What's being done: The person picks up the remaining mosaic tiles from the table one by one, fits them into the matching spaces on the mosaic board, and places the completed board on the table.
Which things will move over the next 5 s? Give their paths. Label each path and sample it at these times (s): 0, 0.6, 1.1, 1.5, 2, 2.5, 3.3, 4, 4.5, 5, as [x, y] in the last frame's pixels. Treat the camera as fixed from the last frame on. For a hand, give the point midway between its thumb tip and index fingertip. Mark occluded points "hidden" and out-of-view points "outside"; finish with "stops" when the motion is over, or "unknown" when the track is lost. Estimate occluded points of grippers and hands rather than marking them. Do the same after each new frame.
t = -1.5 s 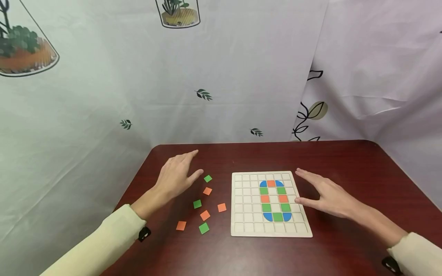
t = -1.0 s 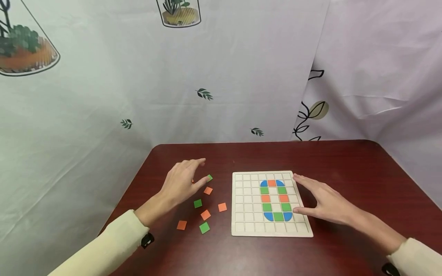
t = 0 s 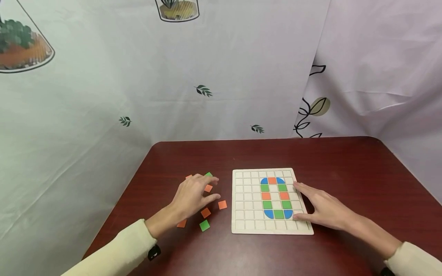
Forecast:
orange square mosaic tile: [222, 205] [222, 205] [222, 205] [223, 204] [223, 204] [224, 204] [224, 202] [225, 196] [228, 194] [236, 193]
left hand: [215, 192] [218, 201] [219, 205] [219, 205] [218, 205] [219, 204] [219, 204] [221, 198] [223, 195] [231, 195]

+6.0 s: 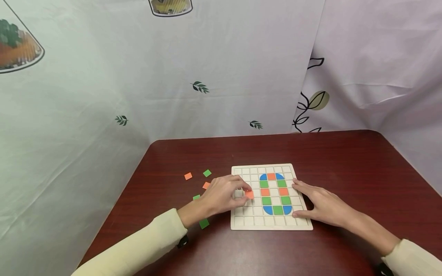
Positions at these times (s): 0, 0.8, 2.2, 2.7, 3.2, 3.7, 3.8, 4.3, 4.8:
orange square mosaic tile: [249, 195] [258, 206] [258, 210] stops
left hand: [247, 197] [256, 209] [256, 212] [257, 213] [255, 206] [250, 201] [249, 200] [242, 198] [234, 197]

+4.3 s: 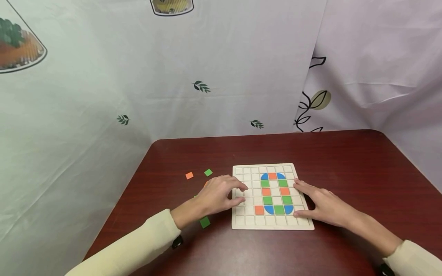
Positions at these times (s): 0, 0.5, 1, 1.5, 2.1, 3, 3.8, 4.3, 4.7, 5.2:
left hand: [243, 197] [235, 196] [228, 195] [222, 196] [218, 201] [211, 208] [208, 218] [206, 220] [205, 222] [203, 224]

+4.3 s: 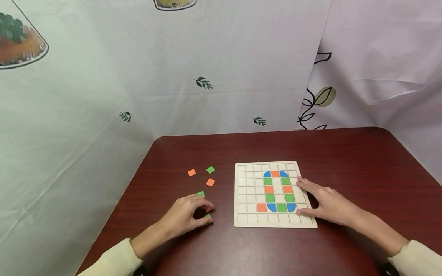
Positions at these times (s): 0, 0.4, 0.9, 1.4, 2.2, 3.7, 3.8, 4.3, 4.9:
green square mosaic tile: [208, 218] [208, 218] [208, 218] [207, 218] [208, 219] [207, 217] [207, 217] [208, 214] [212, 206]

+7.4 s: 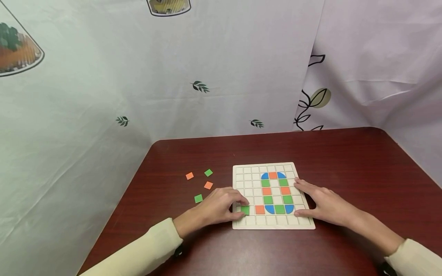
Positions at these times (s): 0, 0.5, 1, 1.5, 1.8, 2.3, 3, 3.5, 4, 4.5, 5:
left hand: [244, 212] [248, 212] [249, 212] [250, 212] [250, 212] [249, 208] [236, 195] [226, 191] [217, 189] [210, 191] [204, 192]

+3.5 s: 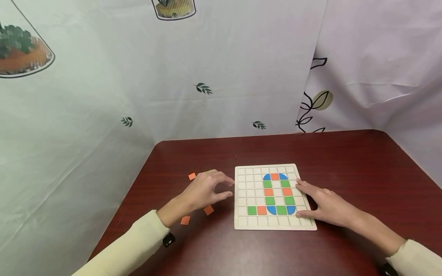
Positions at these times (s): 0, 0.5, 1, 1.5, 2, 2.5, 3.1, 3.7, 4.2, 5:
left hand: [229, 191] [220, 189] [213, 190] [206, 192] [199, 196] [192, 202] [187, 209] [186, 218] [184, 222] [183, 223]

